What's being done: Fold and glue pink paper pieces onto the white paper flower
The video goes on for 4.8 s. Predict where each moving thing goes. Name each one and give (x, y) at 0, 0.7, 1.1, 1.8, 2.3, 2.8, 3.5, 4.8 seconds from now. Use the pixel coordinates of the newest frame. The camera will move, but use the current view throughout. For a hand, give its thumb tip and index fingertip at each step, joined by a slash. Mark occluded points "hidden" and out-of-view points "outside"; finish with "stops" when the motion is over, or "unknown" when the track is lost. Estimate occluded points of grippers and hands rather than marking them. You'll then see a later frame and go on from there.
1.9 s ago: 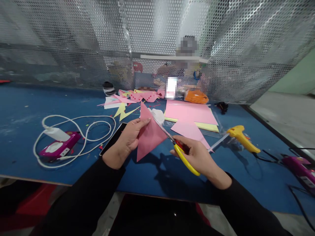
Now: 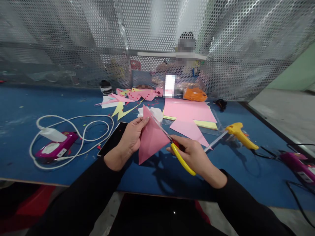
scissors with yellow and red handles: (174, 144) (174, 144) (174, 144) (173, 145) (173, 145) (174, 145) (173, 144) (183, 132)
left hand: (152, 117)/(150, 119) (154, 118)/(150, 120) (155, 120)/(152, 121) (157, 121)/(154, 122) (158, 122)/(155, 122) (157, 122)/(154, 124) (158, 123)/(156, 124) (154, 120)/(150, 121)
right hand: (167, 147)/(167, 146) (166, 149)/(167, 145) (167, 148)/(167, 146) (165, 149)/(163, 143) (166, 151)/(165, 143) (166, 151)/(165, 142) (166, 150)/(166, 142) (174, 137)/(176, 132)

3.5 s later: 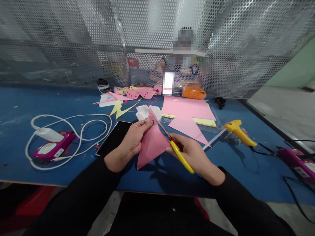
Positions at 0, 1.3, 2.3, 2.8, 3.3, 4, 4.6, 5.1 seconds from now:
folded pink paper triangle: (153, 141) (151, 139) (142, 130) (140, 131) (139, 130) (152, 142) (164, 127) (166, 127)
scissors with yellow and red handles: (172, 142) (182, 130) (189, 112) stops
thin pink paper strip: hidden hidden (160, 135) (157, 137) (169, 97) hidden hidden hidden
left hand: (156, 121)/(155, 122) (152, 118)/(149, 119) (140, 111)/(139, 112) (141, 112)/(138, 113) (142, 113)/(140, 116) (156, 122)/(153, 127) (165, 133)/(163, 133) (165, 135)/(161, 138)
right hand: (165, 148)/(165, 140) (173, 135)/(175, 130) (167, 129)/(167, 127) (166, 138)/(161, 140) (167, 102)/(168, 101) (157, 139)/(164, 141) (172, 129)/(173, 133) (176, 127)/(174, 121)

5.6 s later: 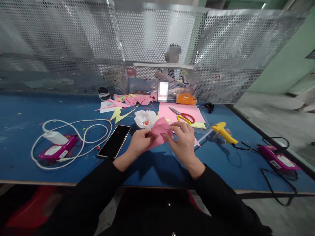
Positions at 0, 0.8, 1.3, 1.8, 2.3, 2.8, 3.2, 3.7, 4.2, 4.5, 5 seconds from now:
folded pink paper triangle: (159, 132) (161, 137) (152, 134) (159, 148) (161, 148) (162, 147) (162, 148) stops
left hand: (160, 136)/(153, 141) (158, 149)/(155, 146) (152, 143)/(151, 143) (142, 163)/(135, 144) (165, 173)/(166, 156) (168, 167)/(167, 153) (159, 163)/(163, 160) (156, 161)/(157, 163) (156, 158)/(151, 164) (155, 157)/(151, 162) (155, 157)/(151, 161)
right hand: (165, 132)/(166, 129) (168, 130)/(169, 134) (165, 139)/(165, 135) (169, 147)/(177, 134) (170, 147)/(178, 136) (175, 160)/(165, 150) (171, 162)/(163, 159) (168, 159)/(167, 163) (168, 155)/(172, 161) (168, 155)/(172, 159) (167, 156)/(172, 157)

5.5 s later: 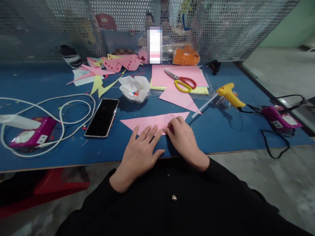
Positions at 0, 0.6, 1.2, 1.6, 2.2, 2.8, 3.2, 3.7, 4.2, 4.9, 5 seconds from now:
folded pink paper triangle: (156, 123) (156, 123) (156, 125) (157, 124) (157, 125) (150, 116) (145, 88) (146, 87) (146, 86) (152, 84) (151, 83)
scissors with yellow and red handles: (180, 81) (180, 81) (180, 81) (180, 81) (180, 81) (180, 81) (178, 80) (177, 82) (181, 86) (190, 94) (191, 93)
left hand: (164, 149)/(162, 131) (166, 157)/(161, 133) (159, 159)/(155, 135) (163, 155)/(161, 136) (149, 155)/(149, 140) (150, 119)/(155, 125) (149, 99)/(146, 101) (146, 93)/(142, 95) (143, 95)/(141, 95) (150, 97)/(151, 99) (149, 105)/(149, 103)
right hand: (167, 127)/(168, 128) (154, 168)/(157, 132) (162, 167)/(170, 133) (153, 172)/(155, 134) (172, 140)/(166, 130) (162, 125)/(155, 117) (180, 86)/(178, 82) (176, 86)/(180, 82) unknown

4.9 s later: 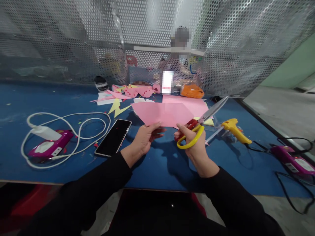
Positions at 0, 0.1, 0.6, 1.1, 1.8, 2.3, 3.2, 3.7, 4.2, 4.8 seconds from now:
folded pink paper triangle: (165, 114) (165, 114) (166, 116) (161, 115) (152, 108) (164, 118) (165, 119) (164, 119) (158, 113) (134, 100)
scissors with yellow and red handles: (198, 125) (199, 125) (200, 126) (196, 124) (189, 125) (196, 125) (194, 127) (194, 127) (199, 126) (172, 140)
black smartphone: (114, 137) (114, 137) (108, 134) (99, 137) stops
left hand: (162, 124)/(162, 126) (160, 130)/(160, 129) (122, 134)/(131, 127) (163, 128)/(162, 129) (154, 116)/(153, 118) (166, 125)/(163, 126) (165, 126)/(164, 129) (165, 126)/(163, 130) (159, 121)/(158, 125) (142, 109)/(141, 111)
right hand: (176, 122)/(185, 126) (178, 122)/(187, 127) (177, 124)/(188, 127) (175, 123)/(185, 125) (172, 127)/(175, 122) (177, 124)/(184, 127) (176, 124)/(180, 131) (176, 125)/(181, 130) (180, 122)/(186, 120) (164, 146)/(162, 141)

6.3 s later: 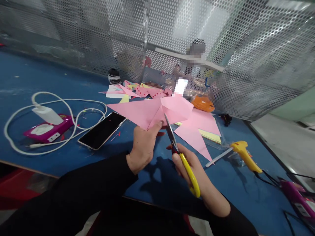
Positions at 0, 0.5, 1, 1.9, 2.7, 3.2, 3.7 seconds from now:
right hand: (169, 155)/(167, 152) (169, 154)/(167, 152) (168, 154)/(168, 156) (166, 154)/(167, 158) (166, 153)/(170, 159) (168, 153)/(169, 159) (167, 153)/(168, 156)

